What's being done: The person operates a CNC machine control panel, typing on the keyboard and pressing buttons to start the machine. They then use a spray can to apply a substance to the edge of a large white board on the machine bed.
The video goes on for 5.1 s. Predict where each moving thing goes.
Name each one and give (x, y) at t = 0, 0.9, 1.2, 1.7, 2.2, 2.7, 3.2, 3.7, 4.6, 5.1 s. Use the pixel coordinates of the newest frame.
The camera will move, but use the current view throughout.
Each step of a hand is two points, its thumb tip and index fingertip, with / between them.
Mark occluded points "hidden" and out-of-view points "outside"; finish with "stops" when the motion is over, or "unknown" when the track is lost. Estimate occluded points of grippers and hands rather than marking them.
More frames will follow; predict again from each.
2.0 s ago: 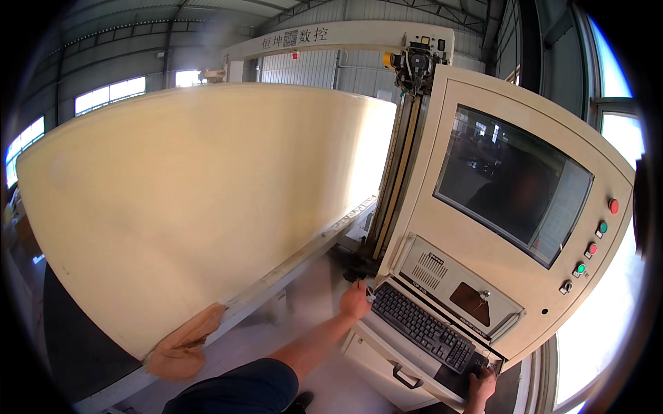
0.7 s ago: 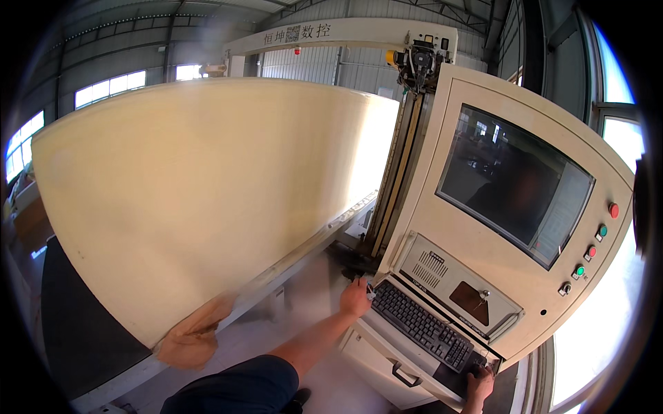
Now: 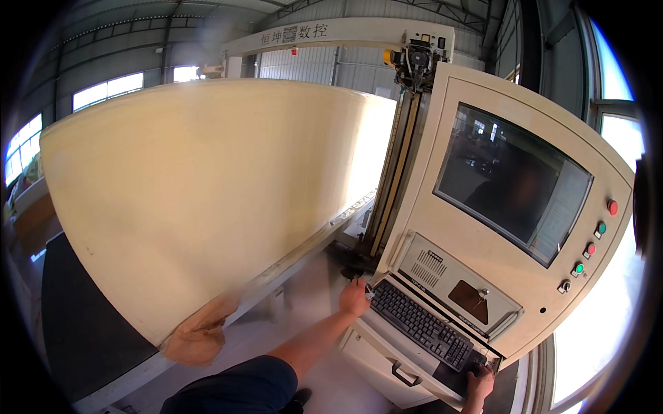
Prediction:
right hand: (470, 376)/(481, 367) (469, 375)/(480, 367) (471, 375)/(480, 366) (471, 375)/(481, 366) (476, 372)/(485, 364) (476, 372)/(485, 364) (474, 374)/(484, 366) (473, 375)/(483, 366) (472, 375)/(483, 367) (480, 370)/(495, 358)

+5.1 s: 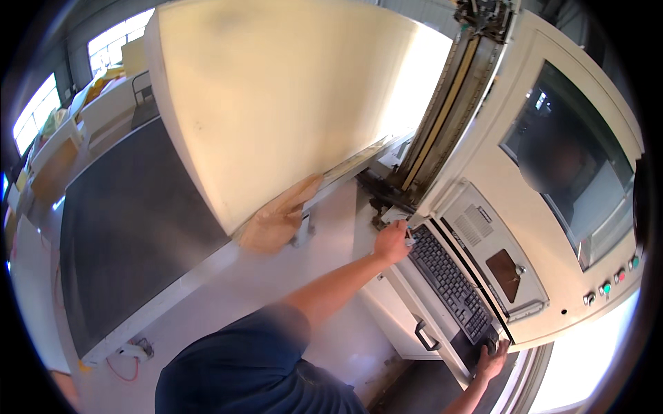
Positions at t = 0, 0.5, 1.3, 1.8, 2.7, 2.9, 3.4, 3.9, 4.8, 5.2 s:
blue and silver tape measure: (408, 237) (266, 142) (214, 131) (215, 128) (244, 126) (231, 127) (338, 194) (397, 241) (390, 232) (402, 233)
crumpled brown paper sheet: (277, 219) (277, 219) (272, 240) (254, 273) (295, 310) (327, 314) (399, 384) (384, 365) stops
left hand: (409, 245)/(404, 227) (279, 150)/(268, 136) (211, 133)/(216, 117) (212, 130)/(218, 115) (242, 129)/(241, 122) (234, 134)/(234, 120) (345, 209)/(340, 191) (404, 251)/(399, 227) (394, 236)/(385, 212) (404, 238)/(393, 222)
right hand: (489, 347)/(505, 339) (337, 235)/(348, 221) (305, 191)/(312, 190) (292, 273)/(294, 278) (357, 321)/(365, 329) (373, 348)/(381, 355) outside (490, 391)/(503, 392) (469, 342)/(483, 336) (474, 348)/(488, 341)

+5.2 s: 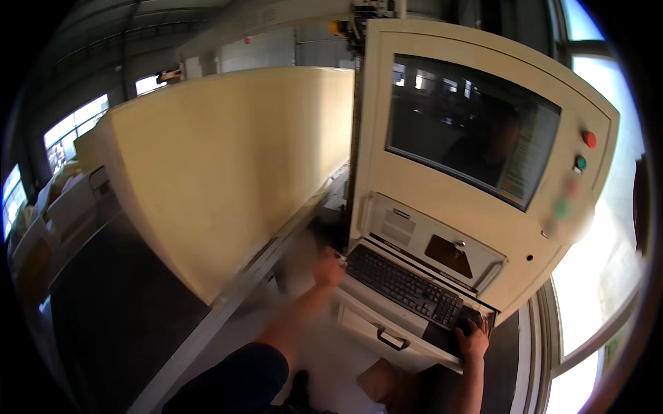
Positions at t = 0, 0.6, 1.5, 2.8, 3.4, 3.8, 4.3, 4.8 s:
blue and silver tape measure: (340, 260) (342, 260) (353, 262) (322, 254) (339, 259) stops
left hand: (343, 263)/(328, 253) (346, 264)/(332, 255) (351, 269)/(340, 257) (332, 262)/(315, 246) (345, 265)/(332, 255) stops
right hand: (456, 332)/(469, 320) (462, 325)/(476, 311) (466, 336)/(475, 323) (452, 331)/(462, 317) (463, 333)/(473, 318) (467, 324)/(489, 309) (462, 335)/(471, 318) (463, 333)/(472, 318)

